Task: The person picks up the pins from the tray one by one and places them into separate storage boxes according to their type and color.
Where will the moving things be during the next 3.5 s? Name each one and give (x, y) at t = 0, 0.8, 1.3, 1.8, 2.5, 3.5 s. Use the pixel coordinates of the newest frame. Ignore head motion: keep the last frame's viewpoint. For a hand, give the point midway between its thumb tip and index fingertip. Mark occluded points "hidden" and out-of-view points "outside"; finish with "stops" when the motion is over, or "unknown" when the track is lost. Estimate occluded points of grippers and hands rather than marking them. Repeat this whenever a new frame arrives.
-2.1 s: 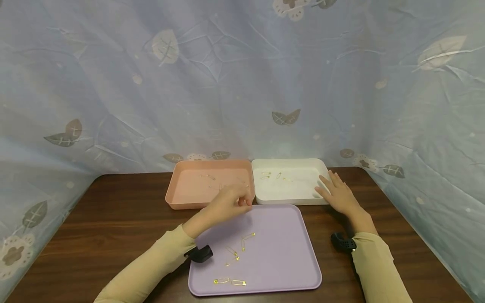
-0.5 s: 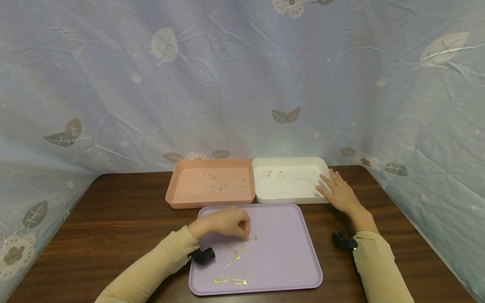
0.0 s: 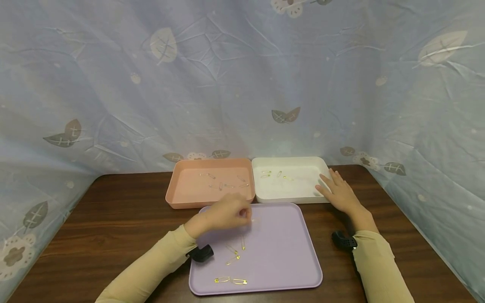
gold safety pin: (253, 221) (263, 201) (273, 186) (275, 178) (271, 179) (269, 180)
left hand: (247, 219) (257, 199) (268, 185) (272, 176) (269, 175) (266, 178)

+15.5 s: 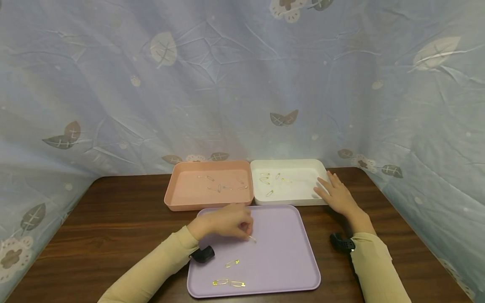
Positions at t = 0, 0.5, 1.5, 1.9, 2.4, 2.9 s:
gold safety pin: (252, 239) (257, 230) (271, 205) (281, 193) (288, 185) hidden
left hand: (247, 237) (251, 226) (265, 201) (275, 192) (282, 184) unknown

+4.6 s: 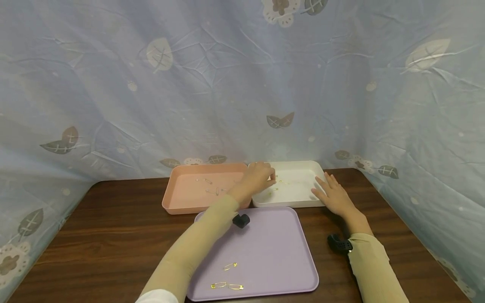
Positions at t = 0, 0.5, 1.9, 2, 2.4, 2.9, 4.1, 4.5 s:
left hand: (273, 181) (265, 188) (235, 238) (235, 242) (231, 255) (225, 264) (224, 265) (222, 260)

